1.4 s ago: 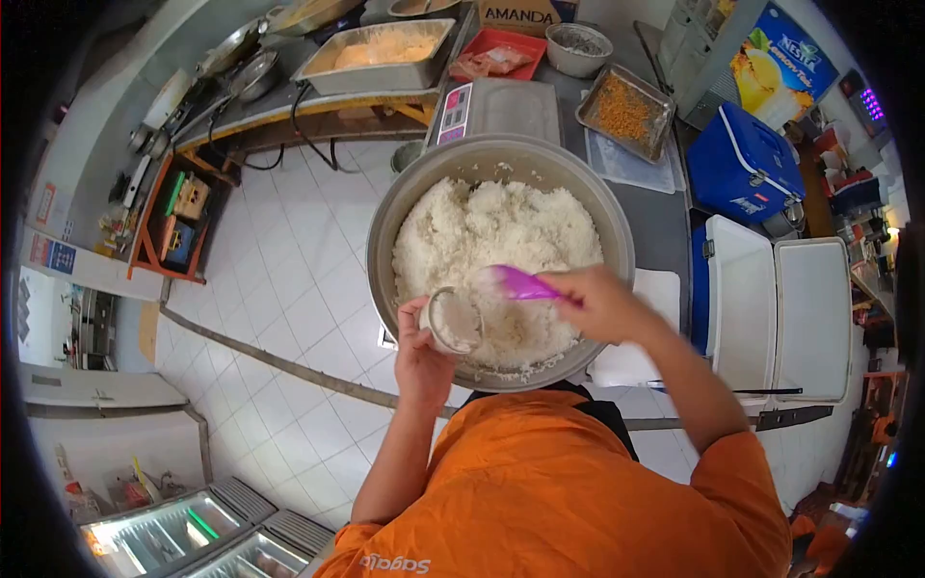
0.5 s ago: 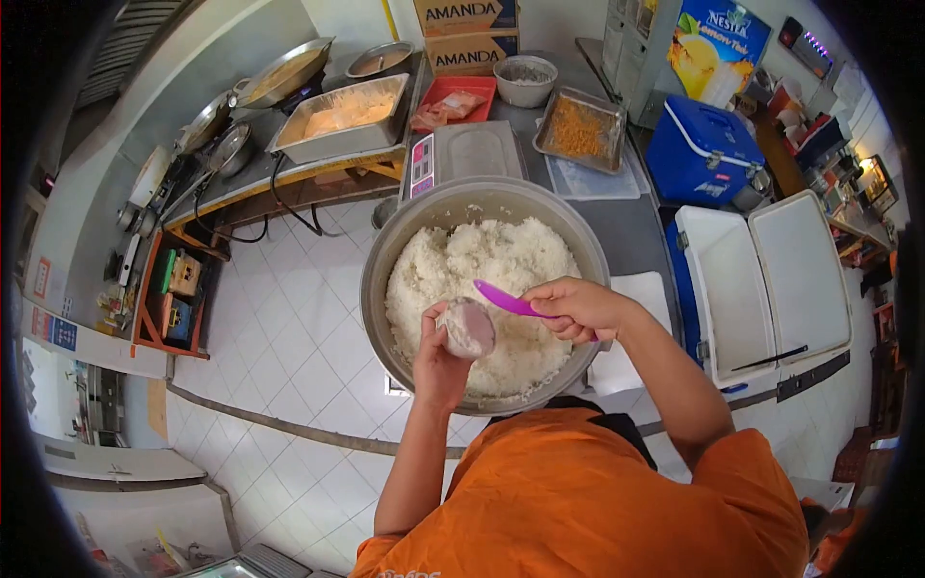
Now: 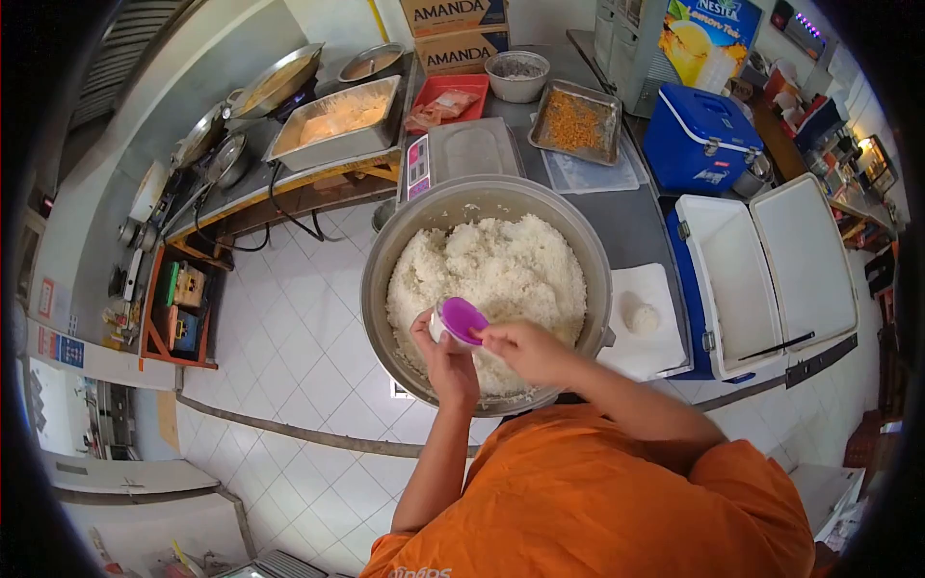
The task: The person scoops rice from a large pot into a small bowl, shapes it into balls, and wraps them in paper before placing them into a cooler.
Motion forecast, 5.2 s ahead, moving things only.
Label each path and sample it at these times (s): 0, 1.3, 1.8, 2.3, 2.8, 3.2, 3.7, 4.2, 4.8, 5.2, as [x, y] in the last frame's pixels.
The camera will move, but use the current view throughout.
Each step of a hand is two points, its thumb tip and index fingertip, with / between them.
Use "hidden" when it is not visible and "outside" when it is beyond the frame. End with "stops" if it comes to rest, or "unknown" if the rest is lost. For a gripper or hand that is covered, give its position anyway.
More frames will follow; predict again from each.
purple rice paddle: [465, 322] [497, 345] stops
small white bowl: [447, 329] [628, 237] stops
white paper wrapper: [640, 318] [647, 310] [643, 315] [649, 319] [657, 315] [659, 312] [649, 317] [650, 315] [648, 311] [646, 308]
left hand: [446, 334]/[429, 312] [626, 351]/[624, 350] [623, 346]/[619, 348] [667, 353]/[655, 320] [668, 347]/[657, 313] [673, 340]/[667, 306] [637, 351]/[620, 320] [630, 343]/[633, 322] [624, 307]/[622, 301] [634, 315]/[631, 313]
right hand: [486, 344]/[478, 340] [675, 321]/[672, 302] [666, 338]/[668, 328] [660, 328]/[669, 318] [649, 268]/[660, 257] [656, 290]/[653, 285] [660, 325]/[656, 315] [665, 339]/[667, 319] [663, 307]/[663, 308] [654, 310]/[656, 313]

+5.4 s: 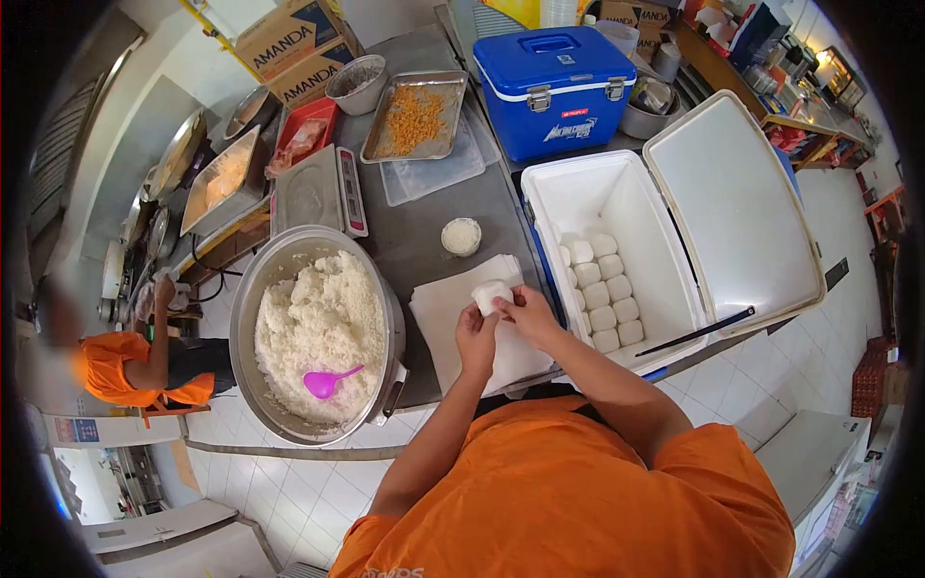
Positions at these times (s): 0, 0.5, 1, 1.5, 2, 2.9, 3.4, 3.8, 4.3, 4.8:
small white bowl: [461, 237] [461, 237] [461, 237] [461, 237] [461, 237] [461, 237] [470, 264] [473, 331] [300, 404] [221, 438]
white paper wrapper: [491, 298] [467, 321] [419, 347] [473, 380] [476, 368] [596, 217] [570, 232] [571, 216] hidden hidden
molded rice ball: [461, 234] [461, 234] [461, 234] [461, 234] [461, 234] [461, 234] [471, 262] hidden hidden hidden
left hand: [494, 314]/[486, 302] [506, 335]/[453, 296] [444, 344]/[384, 342] [494, 386]/[447, 359] [494, 373]/[465, 351] [487, 272]/[425, 249] [493, 269]/[440, 239] [471, 350]/[469, 310] [305, 432]/[268, 398] [217, 459]/[207, 430]
right hand: [496, 301]/[500, 300] [488, 327]/[486, 314] [443, 370]/[433, 355] [416, 342]/[383, 339] [487, 299]/[472, 309] [586, 215]/[593, 203] [570, 223]/[577, 224] [586, 196]/[590, 190] [346, 373]/[340, 361] [298, 394]/[307, 387]

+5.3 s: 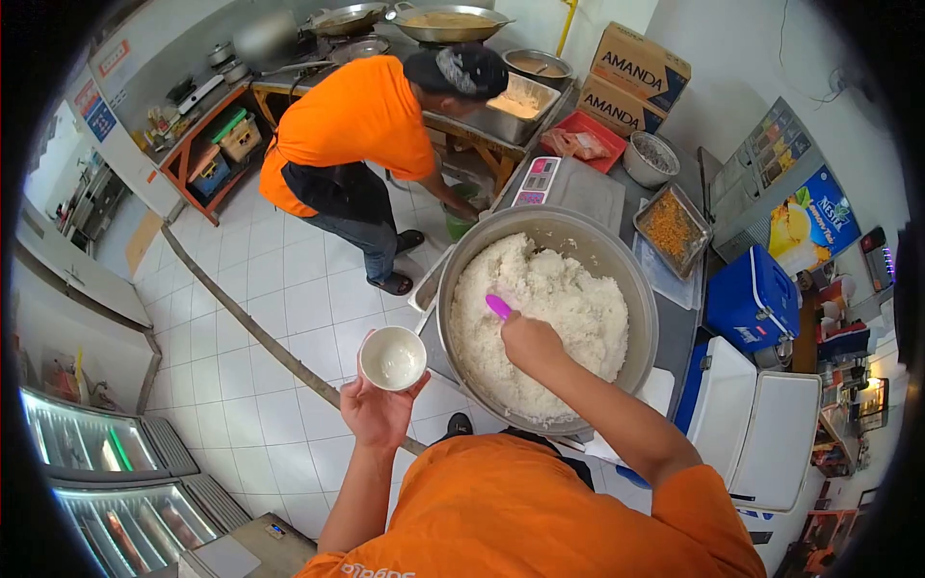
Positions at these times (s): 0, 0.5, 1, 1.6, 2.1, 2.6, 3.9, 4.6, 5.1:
purple rice paddle: [499, 306] [491, 271] [482, 262] [481, 264] [476, 353] [545, 353] [588, 302] [549, 398] [527, 381]
small white bowl: [392, 360] [389, 358] [376, 378] [367, 396] [364, 408] [395, 393] [536, 335] [483, 343] [479, 353]
molded rice ball: hidden hidden hidden hidden hidden hidden [544, 332] [489, 343] [487, 355]
left hand: [351, 377]/[379, 333] [360, 364]/[368, 330] [345, 380]/[354, 351] [340, 400]/[347, 370] [336, 415]/[342, 386] [368, 392]/[376, 368] [518, 322]/[549, 311] [458, 325]/[490, 320] [465, 352]/[467, 323]
right hand: [516, 333]/[520, 330] [508, 271]/[513, 272] [500, 264]/[501, 264] [502, 264]/[503, 262] [496, 359]/[501, 356] [584, 357]/[584, 356] [641, 333]/[635, 325] [594, 411]/[595, 410] [572, 397]/[571, 400]

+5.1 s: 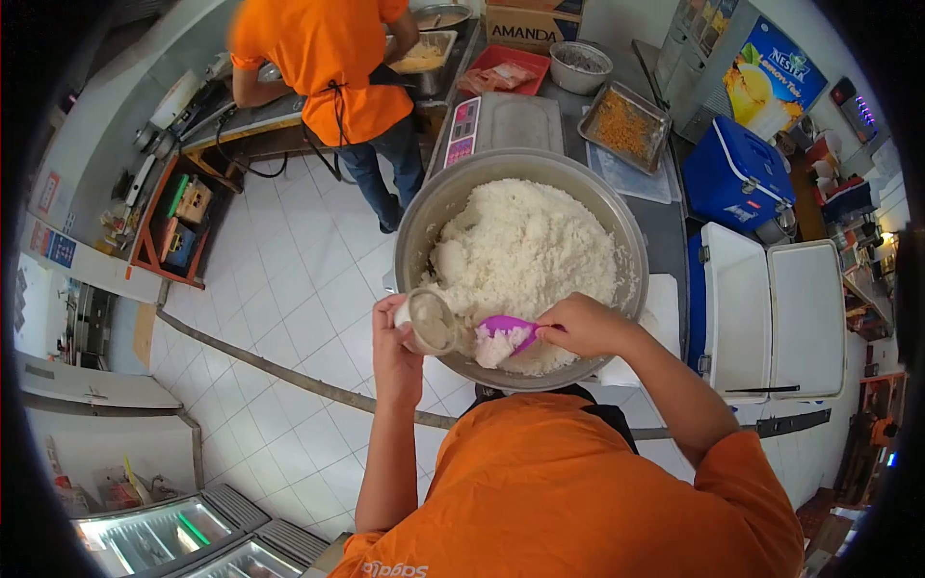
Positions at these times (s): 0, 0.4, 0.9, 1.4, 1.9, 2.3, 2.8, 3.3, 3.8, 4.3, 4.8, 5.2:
purple rice paddle: [509, 331] [487, 298] [511, 288] [472, 329] [493, 306] [539, 274] [515, 291] [472, 324] stops
small white bowl: [428, 322] [474, 312] [469, 295] [366, 345] [465, 321] [475, 300] [466, 312] [610, 318] [684, 267] [648, 242] stops
molded rice ball: [432, 322] [450, 310] [472, 295] [366, 344] [469, 323] [478, 301] [467, 310] [610, 314] [683, 265] [648, 239] stops
left hand: [406, 328]/[403, 298] [453, 293]/[473, 276] [458, 297]/[458, 268] [327, 346]/[351, 318] [442, 308]/[449, 290] [445, 289]/[458, 269] [432, 307]/[440, 287] [591, 337]/[592, 304] [552, 384]/[543, 387] [516, 436]/[519, 438] [628, 382]/[624, 372] [634, 386]/[637, 369]
right hand: [544, 338]/[546, 340] [528, 334]/[524, 306] [534, 308]/[539, 312] [500, 332]/[502, 329] [527, 344]/[514, 314] [570, 314]/[562, 273] [534, 320]/[530, 311] [625, 365]/[666, 260] [691, 286]/[721, 247] [648, 251]/[679, 221] [637, 323]/[632, 315] [601, 314]/[597, 325]

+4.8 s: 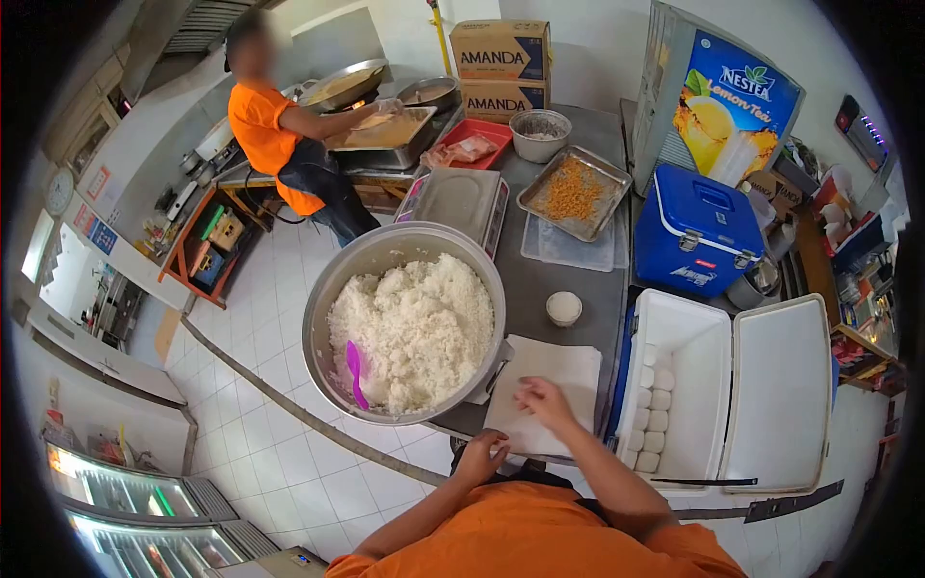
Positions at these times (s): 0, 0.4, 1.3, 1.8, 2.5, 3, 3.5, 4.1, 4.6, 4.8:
white paper wrapper: [549, 394] [549, 392] [547, 405] [549, 413] [553, 415] [554, 410] [549, 404] [537, 422] [543, 406] [540, 403]
left hand: [507, 449]/[505, 439] [520, 456]/[524, 439] [512, 431]/[510, 426] [520, 433]/[521, 424] [549, 454]/[545, 417] [552, 452]/[546, 412] [555, 445]/[557, 406] [531, 448]/[534, 422] [510, 421]/[519, 403] [519, 400]/[519, 389]
right hand: [519, 392]/[520, 384] [488, 380]/[485, 389] [564, 441]/[567, 429] [559, 451]/[568, 438] [574, 424]/[572, 430] [580, 393]/[575, 372] [547, 380]/[549, 378] [542, 425]/[547, 413] [565, 417]/[567, 413] [564, 404]/[568, 404]

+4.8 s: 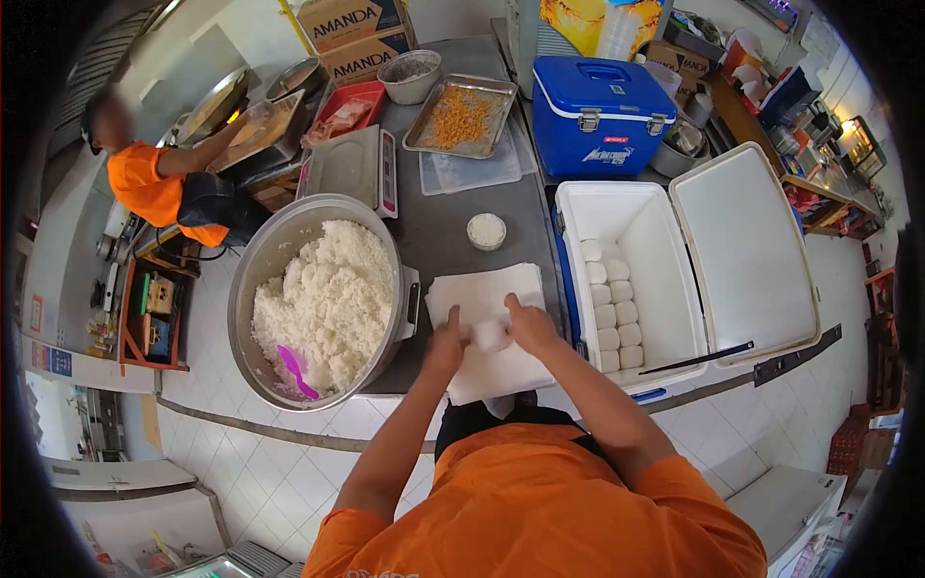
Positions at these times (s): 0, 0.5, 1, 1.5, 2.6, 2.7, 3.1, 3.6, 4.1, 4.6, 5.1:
purple rice paddle: [292, 366] [292, 366] [292, 366] [292, 366] [292, 366] [292, 366] [292, 366] [275, 364] [325, 349] [331, 372] [279, 329]
small white bowl: [486, 233] [486, 233] [486, 233] [486, 233] [486, 330] [486, 327] [386, 390] [196, 399] [228, 403] [247, 412] [270, 360]
white paper wrapper: [488, 335] [493, 330] [526, 310] [629, 240] [618, 233] [619, 229] hidden hidden hidden hidden hidden
left hand: [464, 340]/[460, 329] [476, 339]/[475, 338] [533, 322]/[518, 301] [522, 255]/[464, 228] [491, 347]/[492, 307] [489, 345]/[490, 304] [387, 422]/[353, 363] [192, 414]/[184, 387] [208, 413]/[209, 393] [235, 418]/[231, 400] [240, 356]/[255, 339]
right hand: [513, 328]/[517, 327] [496, 329]/[506, 332] [525, 319]/[531, 305] [625, 245]/[635, 233] [615, 241]/[620, 225] [615, 237]/[621, 222] [417, 275]/[416, 264] [269, 371]/[269, 361] [320, 348]/[326, 345] [326, 367]/[332, 366] [265, 343]/[264, 333]

